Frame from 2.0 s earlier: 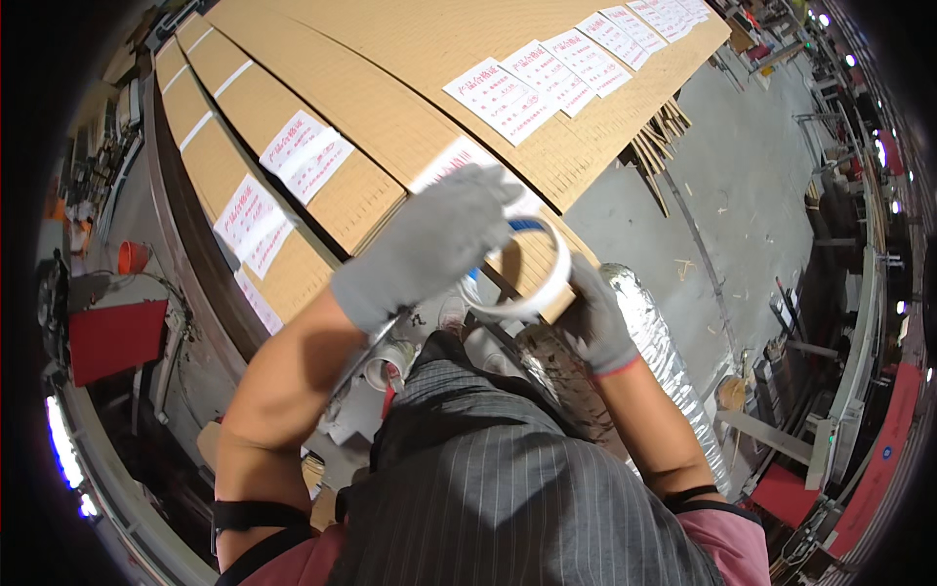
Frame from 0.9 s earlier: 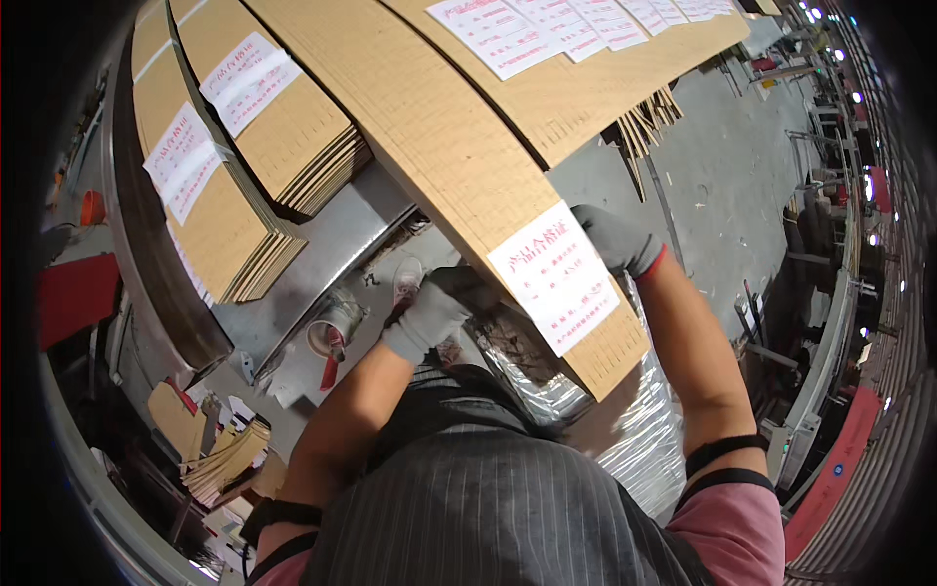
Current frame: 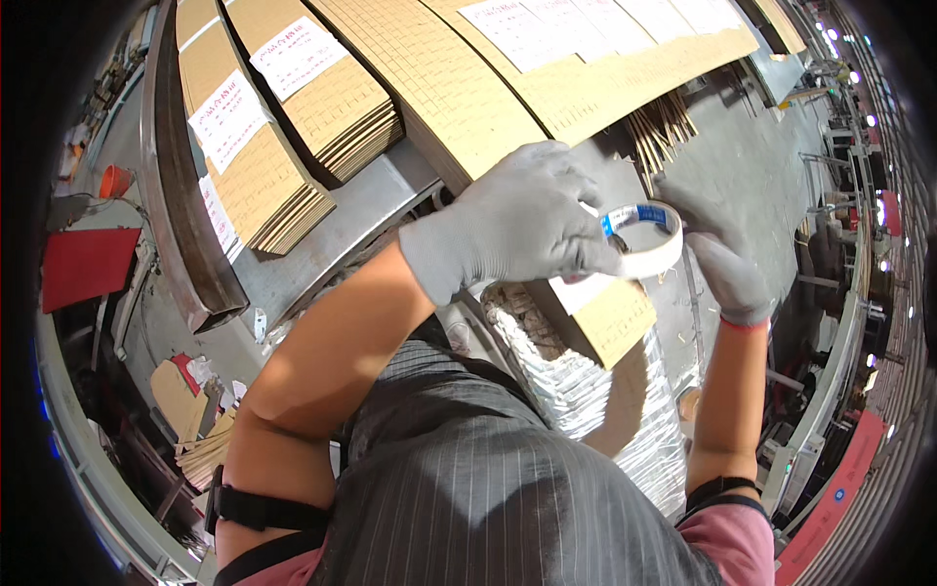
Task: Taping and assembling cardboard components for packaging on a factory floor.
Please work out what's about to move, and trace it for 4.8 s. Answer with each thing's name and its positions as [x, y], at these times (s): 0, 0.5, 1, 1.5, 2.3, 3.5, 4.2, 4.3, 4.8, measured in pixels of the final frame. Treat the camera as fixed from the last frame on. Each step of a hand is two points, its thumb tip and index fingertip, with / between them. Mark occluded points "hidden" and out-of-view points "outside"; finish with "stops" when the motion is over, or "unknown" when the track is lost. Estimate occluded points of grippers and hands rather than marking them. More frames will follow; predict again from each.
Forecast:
roll of white tape with blue core: [638, 240] [643, 84] [600, 50] stops
bundle of long cardboard strips: [461, 117] [448, 159] [508, 141] [231, 332] [442, 452] [337, 415] [343, 477] [447, 445] [482, 171]
left hand: [604, 267]/[596, 230] [626, 382]/[639, 363] [590, 227]/[508, 184] [365, 531]/[294, 423] [474, 431]/[493, 429] [366, 434]/[382, 405] [313, 506]/[403, 452] [376, 479]/[502, 408] [470, 212]/[501, 186]
right hand: [685, 228]/[664, 194] [661, 139]/[672, 117] [633, 279]/[587, 226] [458, 505]/[422, 393] [455, 461]/[464, 457] [371, 447]/[356, 396] [374, 564]/[340, 514] [440, 537]/[492, 406] [502, 245]/[513, 134]

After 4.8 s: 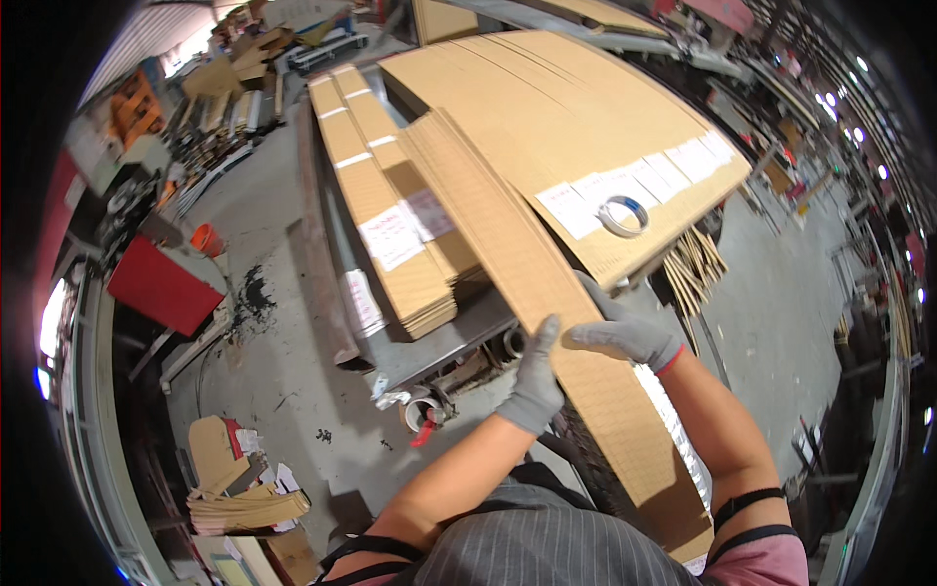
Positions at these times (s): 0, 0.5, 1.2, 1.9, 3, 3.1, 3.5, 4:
roll of white tape with blue core: [622, 217] [622, 217] [622, 217] [622, 217] [551, 385] [545, 397] [523, 396] [652, 373]
bundle of long cardboard strips: [556, 300] [548, 293] [554, 287] [566, 314] [566, 323] [566, 323] [557, 299] [545, 268]
left hand: [550, 322]/[567, 311] [553, 338]/[546, 342] [441, 306]/[424, 253] [604, 436]/[589, 458] [556, 397]/[556, 394] [562, 391]/[568, 388] [539, 402]/[530, 395] [617, 376]/[626, 338]
right hand: [569, 338]/[575, 278] [588, 341]/[581, 324] [633, 430]/[655, 365] [658, 405]/[640, 398] [625, 352]/[618, 353] [618, 340]/[610, 337] [583, 379]/[590, 324] [651, 354]/[659, 352]

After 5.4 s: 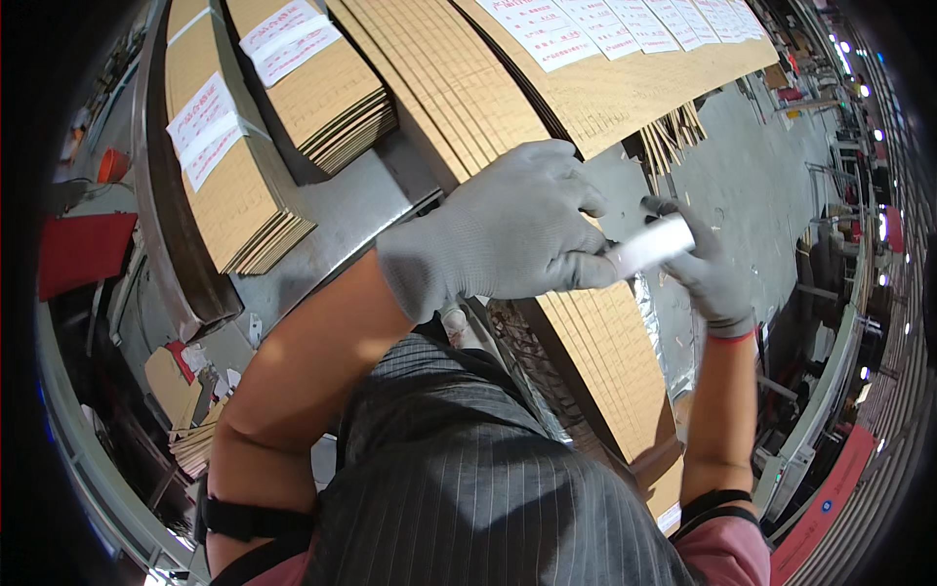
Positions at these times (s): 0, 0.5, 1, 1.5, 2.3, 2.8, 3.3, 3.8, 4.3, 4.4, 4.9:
roll of white tape with blue core: [651, 245] [623, 294] [575, 367] [484, 301] [625, 289] [609, 37] [609, 37] [609, 37] [588, 41] [559, 15] [663, 300]
bundle of long cardboard strips: [468, 117] [468, 117] [468, 117] [468, 117] [468, 117] [468, 117] [456, 124] [351, 5] [409, 53] stops
bundle of long cardboard strips: hidden hidden hidden hidden hidden hidden hidden hidden [515, 80] [524, 86] [557, 86]
left hand: [591, 279]/[575, 244] [551, 282]/[594, 229] [527, 410]/[494, 402] [504, 314]/[515, 296] [590, 313]/[584, 267] [544, 323]/[555, 293] [373, 41]/[356, 7] outside [565, 13]/outside [556, 12]/[539, 5] [648, 235]/[634, 225]
right hand: [664, 245]/[642, 208] [604, 242]/[614, 240] [619, 376]/[608, 369] [573, 260]/[568, 212] [633, 303]/[649, 293] [672, 230]/[701, 144] [605, 455]/[665, 400] [656, 361]/[648, 334] [618, 192]/[599, 171] [601, 159]/[569, 146] [701, 267]/[648, 244]

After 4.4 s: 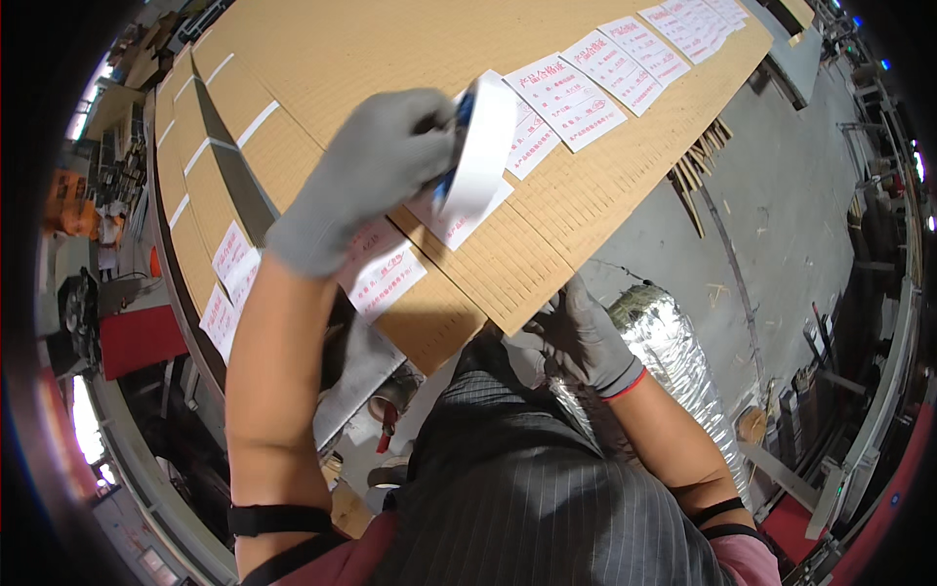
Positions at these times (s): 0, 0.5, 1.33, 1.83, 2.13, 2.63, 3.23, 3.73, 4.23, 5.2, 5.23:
roll of white tape with blue core: [471, 154] [603, 442] [601, 419] [600, 405] [642, 358] [619, 407] [507, 364] [648, 326] [620, 453] [648, 375] [664, 367]
bundle of long cardboard strips: [468, 234] [481, 252] [510, 248] [482, 244] [462, 241] [462, 241] [522, 290] [479, 276] stops
left hand: [462, 158]/[452, 144] [575, 399]/[564, 388] [553, 365]/[560, 339] [621, 424]/[595, 387] [609, 401]/[614, 342] [606, 466]/[582, 445] [502, 392]/[495, 373] [588, 392]/[603, 316] [576, 496]/[563, 490] [612, 407]/[622, 339] [609, 410]/[622, 343]
right hand: [557, 291]/[544, 257] [667, 388]/[627, 353] [613, 307]/[602, 300] [581, 379]/[594, 342] [650, 391]/[672, 363] [632, 478]/[604, 473] [562, 385]/[550, 321] [644, 357]/[675, 346] [665, 448]/[652, 430] [669, 358]/[670, 351] [657, 384]/[664, 376]

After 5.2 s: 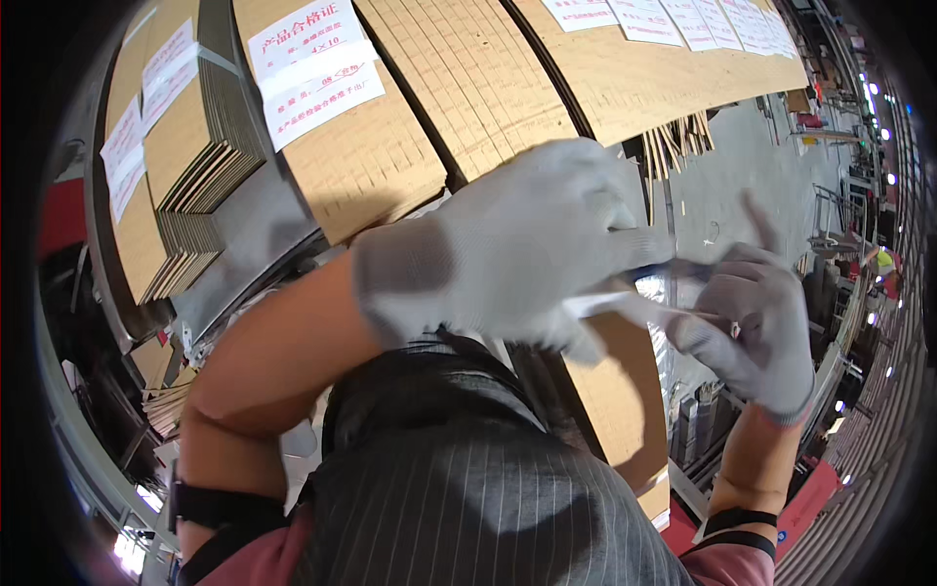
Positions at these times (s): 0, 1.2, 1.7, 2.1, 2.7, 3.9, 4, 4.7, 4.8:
roll of white tape with blue core: [674, 296] [466, 263] [664, 258] [682, 172] [666, 14] stops
bundle of long cardboard strips: [490, 110] [548, 254] [603, 364] [603, 364] [590, 460] [486, 492] [473, 473] [518, 441] [561, 441]
left hand: [591, 334]/[625, 255] [466, 297]/[470, 259] [618, 317]/[618, 246] [344, 213]/[366, 147] [464, 350]/[552, 263] [451, 528]/[487, 496] [445, 511]/[471, 479] [502, 554]/[540, 535] [490, 582]/[526, 570]
right hand: [669, 310]/[670, 307] [517, 300]/[541, 212] [729, 257]/[692, 237] [672, 177]/[693, 184] [597, 512]/[586, 468] [472, 504]/[496, 469] [469, 490]/[491, 456] [589, 523]/[612, 495] outside/[694, 581]

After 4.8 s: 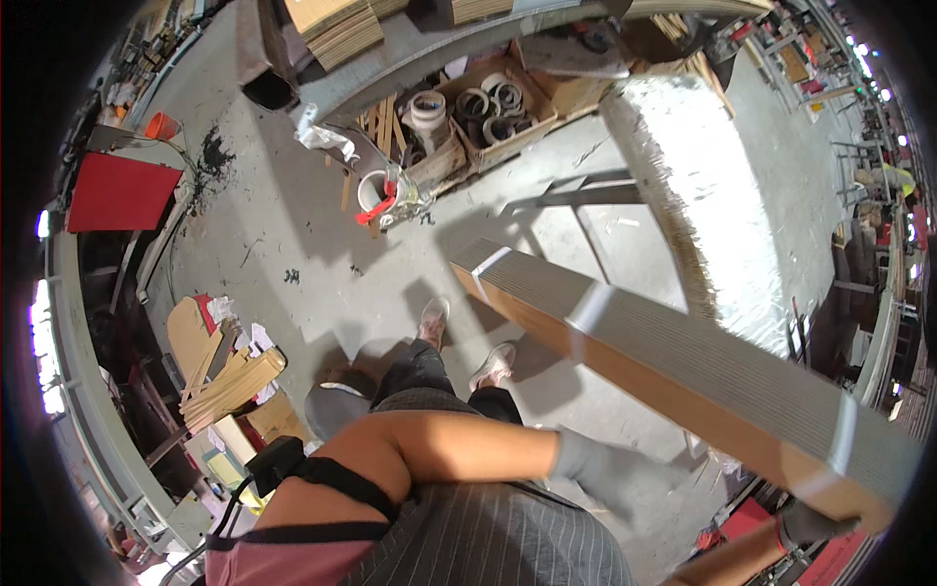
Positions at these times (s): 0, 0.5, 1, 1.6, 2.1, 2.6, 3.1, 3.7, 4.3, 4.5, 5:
bundle of long cardboard strips: [674, 366] [748, 341] [798, 374] [724, 368] [770, 431] [646, 452] [636, 469] [641, 465] [660, 412] [694, 277] outside
left hand: [646, 519]/[690, 490] [710, 498]/[729, 402] [843, 484]/[880, 386] [624, 490]/[649, 463] [745, 516]/[855, 407] [610, 498]/[716, 389] [579, 505]/[642, 464] [594, 507]/[664, 436] [592, 501]/[617, 487] [672, 493]/[734, 489] outside
right hand: [842, 499]/[852, 478] [709, 522]/[719, 503] [740, 516]/[739, 500] [746, 539]/[748, 514] [639, 457]/[704, 414] [610, 522]/[701, 450] [597, 522]/[678, 461] [609, 505]/[690, 462] [784, 538]/[801, 519] [741, 517]/[754, 493] [696, 413]/[676, 327]

